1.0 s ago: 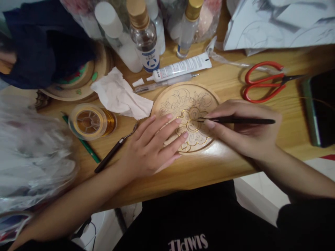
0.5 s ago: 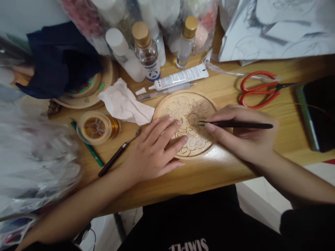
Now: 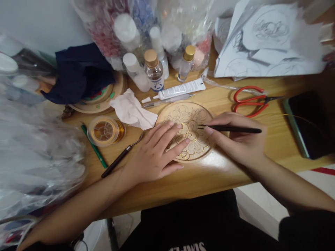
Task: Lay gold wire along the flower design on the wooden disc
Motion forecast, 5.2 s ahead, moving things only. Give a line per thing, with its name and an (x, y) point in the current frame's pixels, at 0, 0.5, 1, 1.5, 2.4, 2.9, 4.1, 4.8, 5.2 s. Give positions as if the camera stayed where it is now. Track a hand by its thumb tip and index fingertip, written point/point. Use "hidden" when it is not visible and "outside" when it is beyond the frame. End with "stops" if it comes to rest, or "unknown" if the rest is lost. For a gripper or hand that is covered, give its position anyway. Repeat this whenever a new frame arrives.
black tweezers: (230, 128) (232, 128) (231, 129) (231, 129) (229, 141) (213, 145) (214, 142) stops
left hand: (182, 164)/(187, 141) (183, 164)/(185, 139) (181, 164)/(184, 143) (181, 165)/(184, 139) (182, 166)/(186, 143) (182, 169)/(185, 143) (183, 171)/(183, 147) stops
right hand: (205, 130)/(206, 128) (205, 131)/(206, 128) (205, 130)/(207, 128) (205, 130)/(206, 128) (202, 145)/(202, 144) (196, 148)/(193, 147) stops

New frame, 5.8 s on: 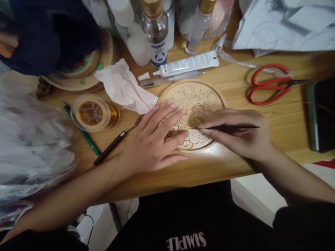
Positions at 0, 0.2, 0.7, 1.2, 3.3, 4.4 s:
black tweezers: (228, 128) (227, 128) (226, 129) (226, 127) (266, 113) (227, 128)
right hand: (203, 132)/(201, 131) (202, 132)/(201, 132) (201, 133)/(200, 132) (202, 131)/(200, 130) (227, 116)/(232, 113) (204, 131)/(196, 125)

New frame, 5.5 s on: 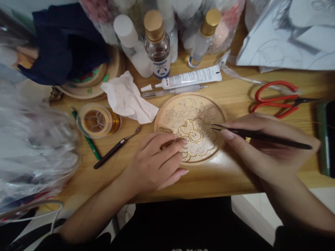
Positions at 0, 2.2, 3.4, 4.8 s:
black tweezers: (261, 137) (255, 159) (243, 149) (301, 107)
left hand: (186, 165)/(180, 159) (171, 148)/(177, 149) (183, 159)/(188, 142) (160, 131)/(158, 116)
right hand: (219, 133)/(224, 127) (220, 146)/(207, 139) (212, 143)/(215, 140) (287, 90)/(277, 89)

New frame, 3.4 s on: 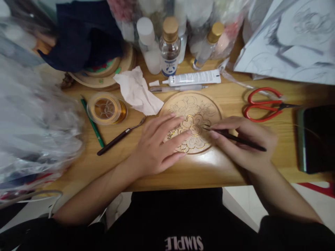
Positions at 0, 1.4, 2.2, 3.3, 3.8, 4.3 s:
black tweezers: (236, 139) (283, 109) (242, 164) (225, 157) (218, 156) (217, 153)
left hand: (183, 149)/(189, 133) (165, 121)/(163, 108) (186, 160)/(189, 140) (184, 157)/(187, 138) (186, 158)/(185, 139) (180, 150)/(182, 137)
right hand: (210, 135)/(213, 131) (273, 93)/(265, 93) (220, 151)/(223, 146) (206, 145)/(209, 141) (199, 147)/(201, 144) (197, 148)/(195, 144)

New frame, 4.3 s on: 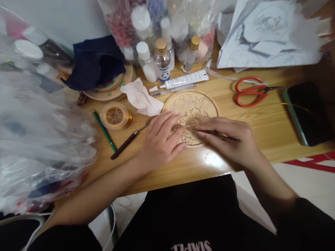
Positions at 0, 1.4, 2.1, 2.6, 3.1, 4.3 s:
black tweezers: (217, 135) (213, 130) (216, 130) (216, 131) (216, 131) (248, 119)
left hand: (185, 141)/(185, 128) (185, 139)/(186, 131) (185, 140)/(186, 132) (185, 140)/(186, 132) (186, 141)/(188, 131) (186, 116)/(187, 108)
right hand: (200, 134)/(197, 131) (196, 132)/(192, 130) (198, 132)/(196, 131) (198, 132)/(196, 131) (198, 132)/(196, 130) (230, 113)/(223, 113)

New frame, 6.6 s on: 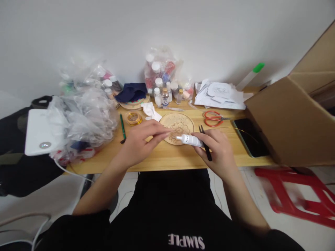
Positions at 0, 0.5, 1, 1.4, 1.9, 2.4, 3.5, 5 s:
black tweezers: (205, 143) (204, 154) (182, 157) (192, 157) (196, 150) (196, 146) (194, 144) (191, 138)
white glue tube: (191, 140) (194, 145) (174, 146) (158, 146) (163, 147) (167, 148) (168, 149) (160, 143)
left hand: (166, 133)/(171, 131) (152, 132)/(155, 130) (174, 145)/(175, 141) (162, 139)/(164, 145) (165, 140)/(160, 147) (168, 139)/(164, 147) (168, 140)/(165, 146) (162, 138)/(157, 142)
right hand: (195, 143)/(191, 136) (188, 152)/(186, 148) (170, 153)/(166, 153) (181, 157)/(179, 149) (185, 151)/(185, 141) (188, 148)/(186, 141) (186, 145)/(183, 139) (184, 140)/(181, 134)

